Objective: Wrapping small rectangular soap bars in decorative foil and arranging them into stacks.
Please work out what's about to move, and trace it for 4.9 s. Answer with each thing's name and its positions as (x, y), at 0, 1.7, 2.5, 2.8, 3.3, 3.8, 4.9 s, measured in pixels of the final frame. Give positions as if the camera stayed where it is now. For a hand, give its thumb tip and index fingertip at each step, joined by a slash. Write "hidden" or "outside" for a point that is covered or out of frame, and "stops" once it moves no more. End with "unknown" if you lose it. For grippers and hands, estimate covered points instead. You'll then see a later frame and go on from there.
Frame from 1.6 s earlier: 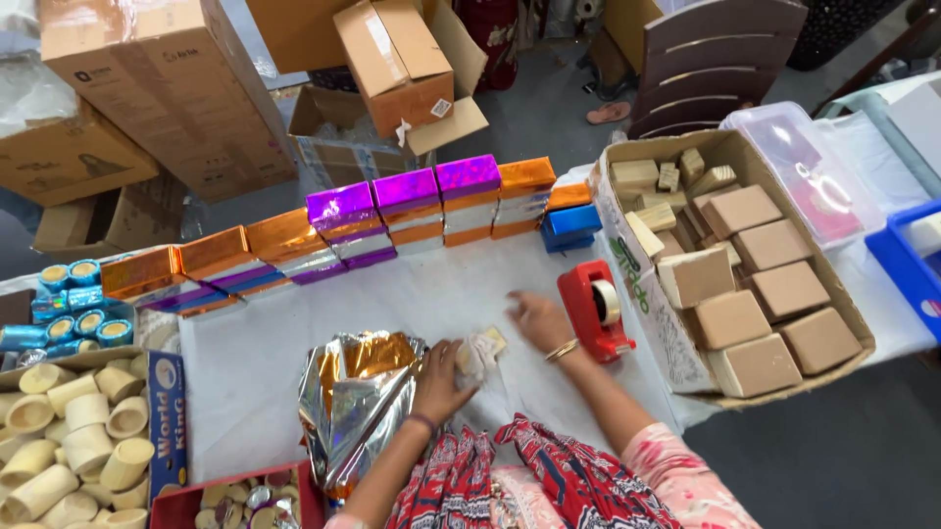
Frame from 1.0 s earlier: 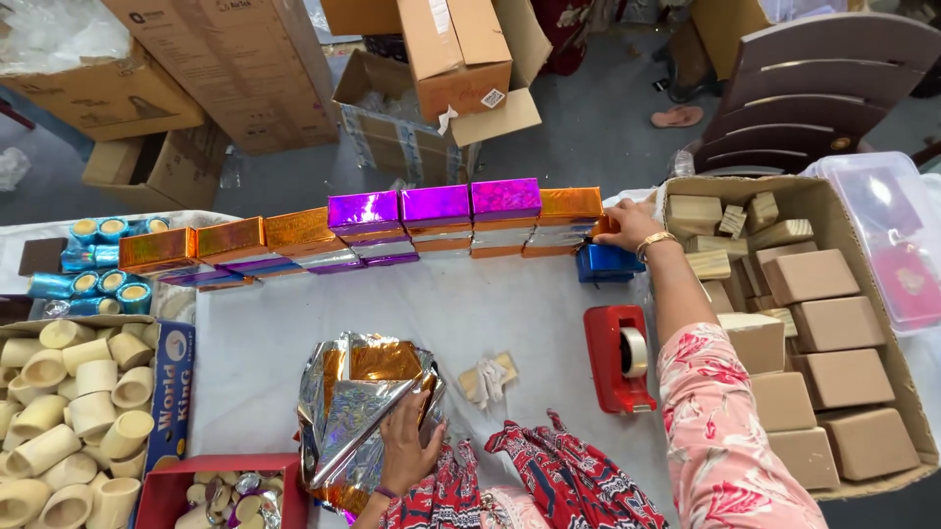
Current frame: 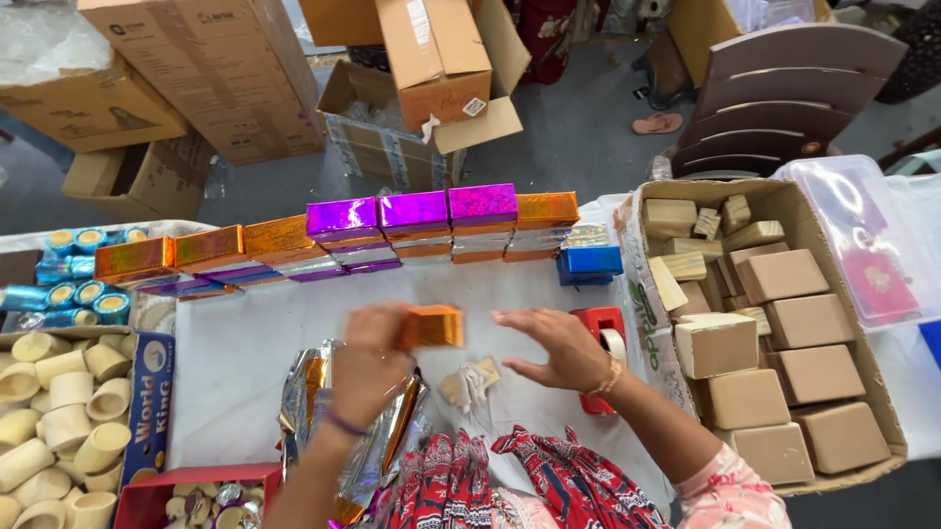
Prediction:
orange foil-wrapped bar: (428, 328) (264, 230) stops
orange foil-wrapped bar: hidden hidden hidden hidden (509, 301) (367, 376) (191, 237)
silver foil-wrapped bar: (587, 235) (583, 239) (581, 238) (587, 228) (547, 301) (460, 360) (468, 394)
right hand: (506, 368)/(497, 320) (574, 236)/(600, 222) (571, 235)/(598, 235) (580, 221)/(610, 212) (553, 298)/(552, 277) (473, 359)/(464, 350) (472, 389)/(472, 382)

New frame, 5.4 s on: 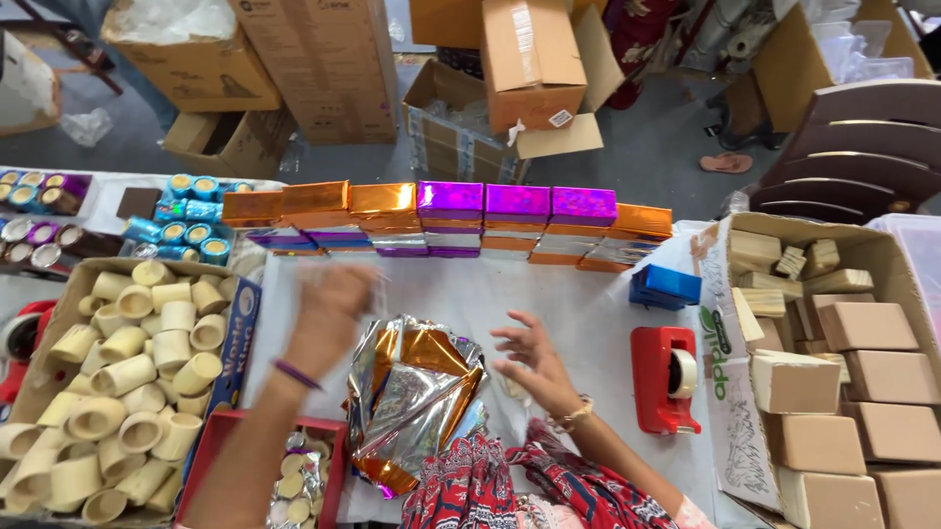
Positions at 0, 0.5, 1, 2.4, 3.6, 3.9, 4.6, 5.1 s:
silver foil-wrapped bar: (360, 291) (240, 202) (252, 195) (251, 216) stops
small white cloth: (515, 385) (535, 379) (532, 377) hidden (535, 377) (554, 372) (565, 368) (576, 363)
left hand: (352, 307)/(371, 277) (224, 217)/(246, 180) (256, 220)/(269, 173) (524, 398)/(522, 363) (525, 404)/(520, 378) (530, 413)/(519, 382) (529, 408)/(520, 378) (527, 379)/(517, 359)
right hand: (497, 365)/(511, 315) (550, 396)/(550, 374) (556, 400)/(557, 379) (529, 396)/(532, 388) (542, 384)/(540, 383) (552, 383)/(548, 377) (562, 382)/(557, 375) (572, 366)/(572, 355)

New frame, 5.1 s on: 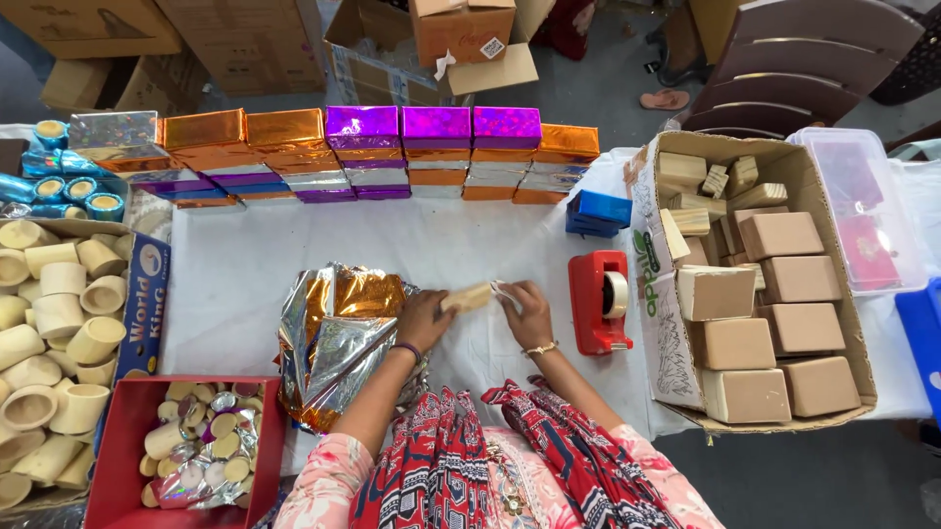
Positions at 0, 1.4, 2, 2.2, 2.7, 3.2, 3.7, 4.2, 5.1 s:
flat plain wooden block: (468, 298) (476, 294) (469, 314) (475, 317) (475, 304) (459, 304) (429, 301) stops
wooden block with two round holes: hidden hidden hidden (486, 322) (488, 314) (479, 307) (476, 296) (481, 291) (486, 289)
small white cloth: (503, 292) (447, 311) (492, 301) (501, 303) (521, 307) (540, 311) stops
left hand: (460, 315)/(450, 297) (448, 322)/(445, 304) (463, 339)/(456, 309) (475, 344)/(463, 308) (468, 327)/(462, 292) (453, 297)/(443, 269) (337, 301)/(331, 285) (200, 409)/(174, 410) (299, 373)/(287, 363)
right hand: (500, 296)/(500, 285) (457, 308)/(449, 299) (487, 309)/(483, 299) (486, 331)/(484, 323) (510, 321)/(509, 283) (482, 321)/(489, 282) (485, 315)/(484, 282) (490, 310)/(492, 276) (468, 312)/(464, 296)

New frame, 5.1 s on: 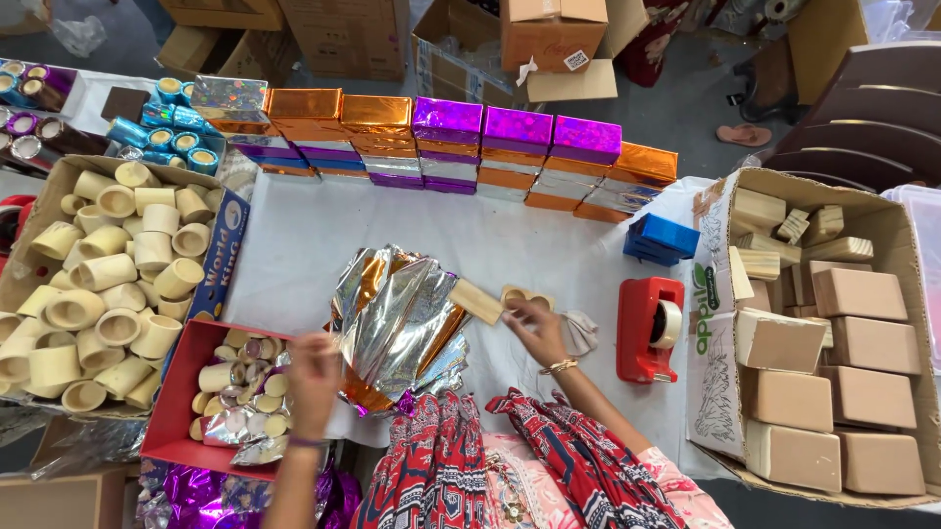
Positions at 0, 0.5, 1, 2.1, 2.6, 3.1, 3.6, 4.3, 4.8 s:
flat plain wooden block: (476, 301) (476, 301) (455, 297) hidden hidden hidden hidden hidden hidden
bunch of silver and orange foil sheets: (397, 326) (397, 326) (397, 326) (390, 324) (384, 328) (390, 329) (392, 337) (385, 359) (391, 349)
red box of wooden discs: (232, 397) (232, 397) (232, 405) (277, 275) (274, 256) (276, 249) (276, 249) (276, 249) (255, 316)
blue-handled scissors: hidden hidden hidden hidden (372, 312) (372, 311) (375, 320) (372, 351) (377, 343)
left hand: (337, 349)/(328, 338) (444, 322)/(434, 297) (209, 474)/(204, 472) (279, 332)/(284, 326) (278, 304)/(260, 303) (337, 343)/(318, 338) (344, 348)/(332, 342) (263, 296)/(237, 313) (243, 369)/(213, 367)
right hand: (505, 319)/(504, 303) (519, 303)/(524, 292) (443, 308)/(451, 273) (434, 297)/(438, 271) (440, 297)/(441, 284) (443, 297)/(443, 290) (446, 307)/(438, 294) (434, 310)/(432, 307) (436, 302)/(431, 300)

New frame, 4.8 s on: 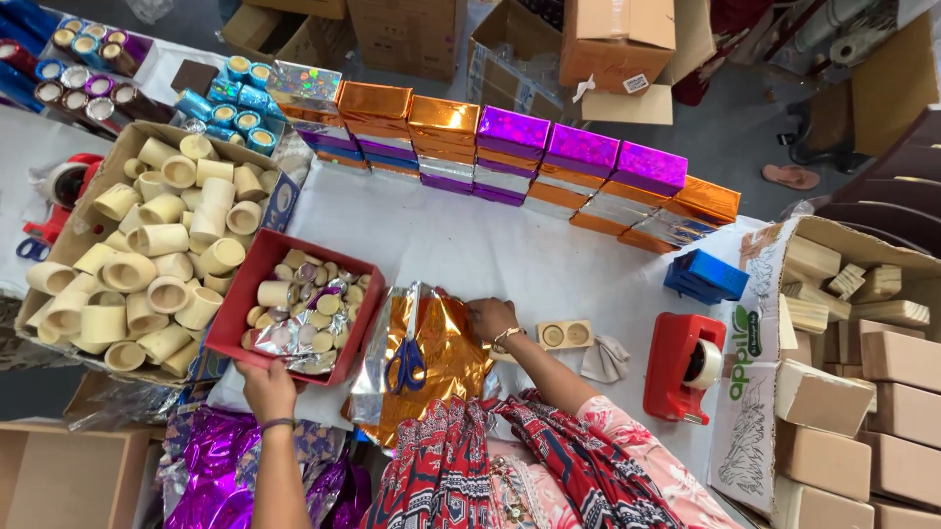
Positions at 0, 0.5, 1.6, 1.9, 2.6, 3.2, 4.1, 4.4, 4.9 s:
flat plain wooden block: hidden (514, 339) (514, 339) (514, 339) (514, 339) (514, 339) (514, 339) (514, 339) (494, 357)
wooden block with two round holes: (565, 334) (565, 334) (565, 334) (565, 334) (565, 334) (565, 334) (565, 334) (565, 334) (541, 342)
bunch of silver and orange foil sheets: (422, 357) (432, 323) (442, 326) (441, 324) (425, 304) (402, 223) (385, 215) (390, 221) (388, 224)
blue-handled scissors: (409, 350) (416, 308) hidden hidden hidden hidden hidden hidden hidden
left hand: (277, 358)/(248, 352) (276, 365)/(242, 358) (406, 338)/(373, 323) (409, 343)/(379, 327) (422, 334)/(399, 331) (424, 257)/(388, 243) (395, 257)/(395, 241) (392, 249)/(386, 231) (499, 338)/(506, 315)
right hand: (472, 316)/(466, 313) (474, 282)/(474, 276) (480, 356)/(482, 367) (461, 353)/(469, 358) (458, 336)/(464, 328) (441, 220)/(432, 200) (456, 400)/(444, 386) (529, 376)/(528, 356) (549, 360)/(555, 327)

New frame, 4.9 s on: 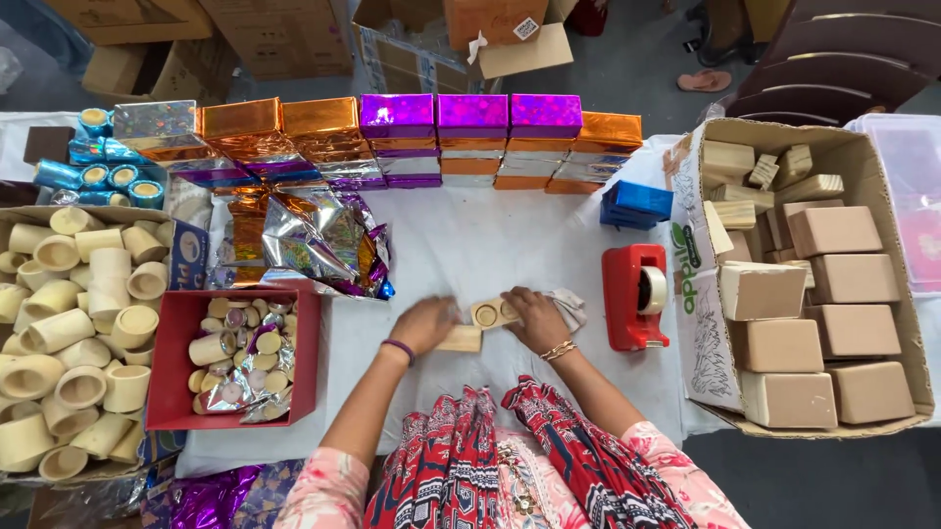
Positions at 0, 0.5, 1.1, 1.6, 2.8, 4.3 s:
flat plain wooden block: (457, 338) (451, 295) (452, 316) (439, 311) (439, 311) (497, 304)
small white cloth: (566, 307) (566, 307) (551, 308) (538, 304) (550, 296) (550, 296)
left hand: (454, 319)/(456, 295) (379, 424)/(364, 389) (440, 305)/(439, 286) (408, 325)/(407, 324) (326, 330)/(324, 327) (492, 324)/(491, 287)
right hand: (508, 327)/(505, 293) (508, 315)/(515, 282) (567, 309)/(562, 297) (534, 308)/(531, 291) (501, 324)/(500, 307) (503, 321)/(510, 284)

